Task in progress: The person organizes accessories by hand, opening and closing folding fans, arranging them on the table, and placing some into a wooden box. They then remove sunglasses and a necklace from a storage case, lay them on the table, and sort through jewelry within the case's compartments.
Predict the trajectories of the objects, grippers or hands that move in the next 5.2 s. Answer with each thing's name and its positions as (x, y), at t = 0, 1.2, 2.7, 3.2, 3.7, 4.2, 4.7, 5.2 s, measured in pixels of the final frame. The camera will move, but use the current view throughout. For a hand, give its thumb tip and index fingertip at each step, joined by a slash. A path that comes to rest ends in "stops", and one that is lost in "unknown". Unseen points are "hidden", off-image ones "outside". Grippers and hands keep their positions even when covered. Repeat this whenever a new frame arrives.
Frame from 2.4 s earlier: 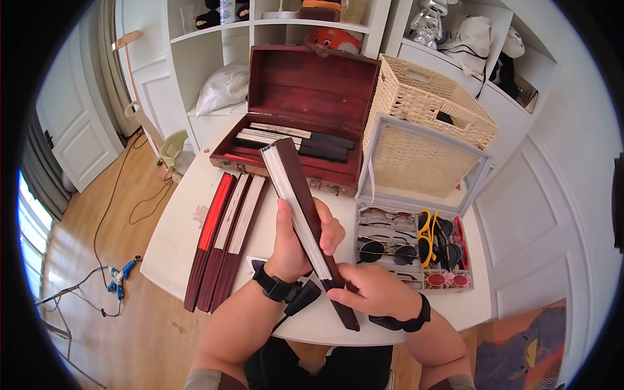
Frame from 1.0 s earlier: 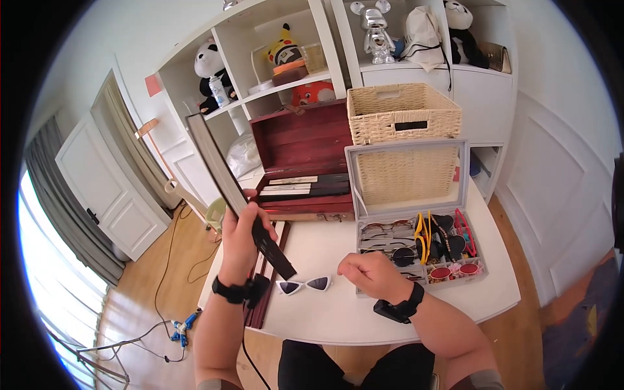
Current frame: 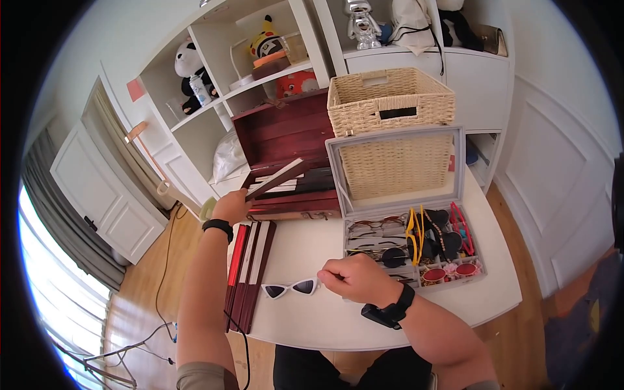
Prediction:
dark brown folding fan with white paper: (272, 181) (274, 189) (292, 195) stops
left hand: (251, 202)/(244, 198) (266, 181)/(273, 182) (284, 194)/(281, 194) (292, 197)/(287, 194) (287, 193)/(286, 187) (285, 196)/(286, 187) (282, 205)/(282, 196) (282, 205)/(288, 193)

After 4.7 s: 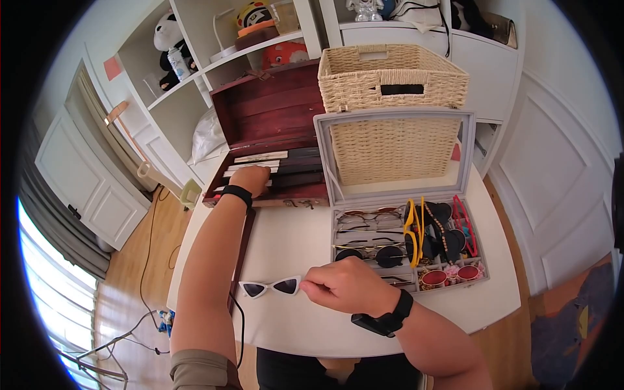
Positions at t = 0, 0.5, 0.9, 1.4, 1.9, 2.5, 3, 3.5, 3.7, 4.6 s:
black folding fan with cream paper: hidden hidden hidden (280, 168) (280, 168) (273, 155) (226, 188) (188, 290) (182, 312) (220, 304)
left hand: (262, 189)/(263, 179) (263, 189)/(270, 176) (270, 181)/(271, 174) (271, 178)/(276, 167) (271, 180)/(276, 168) (266, 165)/(273, 147) (212, 197)/(220, 174) (178, 284)/(181, 274) (175, 305)/(176, 298) (212, 299)/(221, 294)
right hand: (304, 287)/(316, 288) (304, 287)/(316, 289) (305, 287)/(314, 288) (305, 287)/(313, 288) (306, 287)/(314, 287) (305, 287)/(315, 288) (305, 289)/(313, 290) (295, 308)/(303, 306) (282, 326)/(289, 320) (274, 318)/(264, 296)

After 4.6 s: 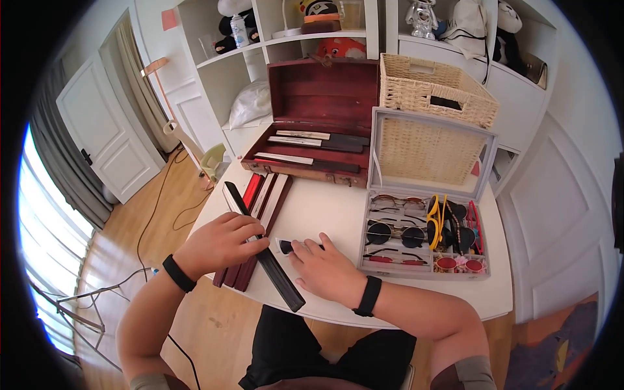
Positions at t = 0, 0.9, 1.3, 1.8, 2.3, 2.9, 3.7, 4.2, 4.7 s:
black folding fan with cream paper: (263, 249) (279, 240) (288, 241) (282, 237) (282, 236) (277, 237) stops
white cat-eye sunglasses: (300, 247) (324, 234) (324, 234) (320, 229) stops
left hand: (251, 245)/(264, 241) (273, 245)/(285, 246) (284, 247)/(294, 250) (273, 247)/(285, 248) (272, 280)/(282, 256) (272, 290)/(269, 262) (276, 290)/(264, 260) (265, 270)/(245, 238) (265, 268)/(247, 237)
right hand: (299, 278)/(294, 255) (313, 261)/(319, 237) stops

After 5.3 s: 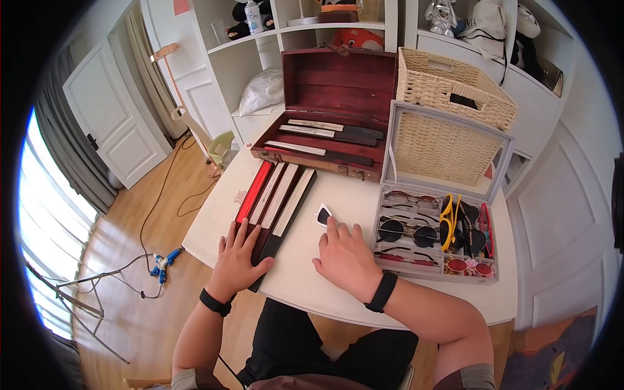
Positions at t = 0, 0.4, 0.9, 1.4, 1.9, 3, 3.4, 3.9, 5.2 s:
left hand: (271, 261)/(256, 227) (271, 261)/(256, 227) (270, 261)/(256, 227) (268, 261)/(254, 227) (266, 261)/(252, 228) outside (238, 369)/outside outside (325, 147)/(325, 140)
right hand: (320, 259)/(331, 236) (320, 258)/(332, 236) (320, 258)/(332, 236) (320, 258)/(332, 236) (321, 259)/(333, 236) (320, 259)/(331, 237) (320, 258)/(330, 236) (320, 258)/(331, 237) (312, 264)/(316, 263)

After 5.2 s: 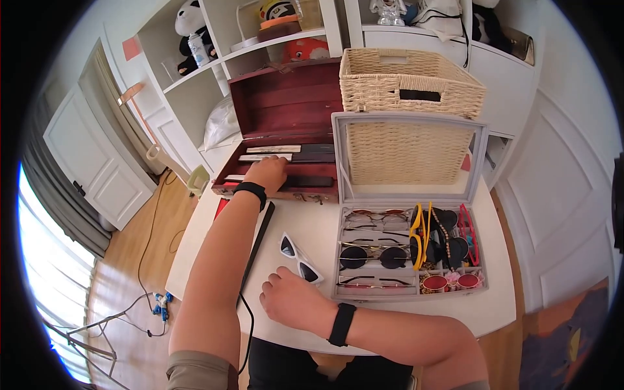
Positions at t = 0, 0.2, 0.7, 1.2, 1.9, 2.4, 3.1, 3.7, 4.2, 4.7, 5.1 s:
dark brown folding fan with white paper: (285, 180) (285, 181) (283, 180) (270, 157) (226, 294) (250, 279) (259, 274) (260, 272) (258, 273) (264, 271) (265, 272)
left hand: (281, 173)/(281, 166) (284, 179)/(286, 169) (285, 184)/(292, 175) (272, 164)/(275, 155) (219, 314)/(217, 305) (240, 311)/(245, 296) (247, 313)/(259, 296) (250, 316)/(256, 294) (254, 307)/(253, 279) (264, 273)/(262, 247) (269, 273)/(264, 243)
right hand: (276, 300)/(280, 299) (277, 299)/(283, 298) (281, 303)/(288, 304) (284, 306)/(288, 306) (278, 312)/(287, 305) stops

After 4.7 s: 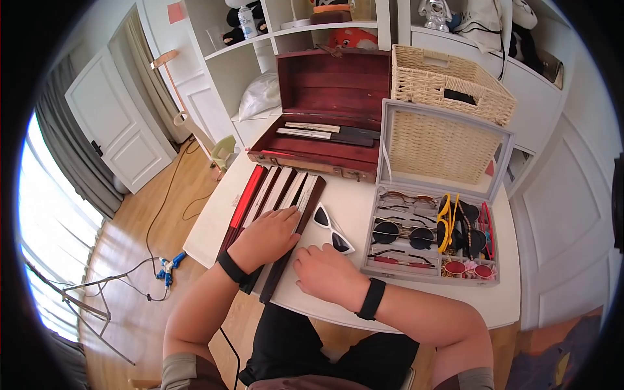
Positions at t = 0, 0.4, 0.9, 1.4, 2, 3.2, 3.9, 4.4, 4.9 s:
left hand: (296, 239)/(298, 214) (302, 239)/(301, 210) (306, 232)/(291, 217) (305, 230)/(297, 203) (302, 227)/(298, 201) (234, 200)/(220, 188) (237, 199)/(221, 189) unknown

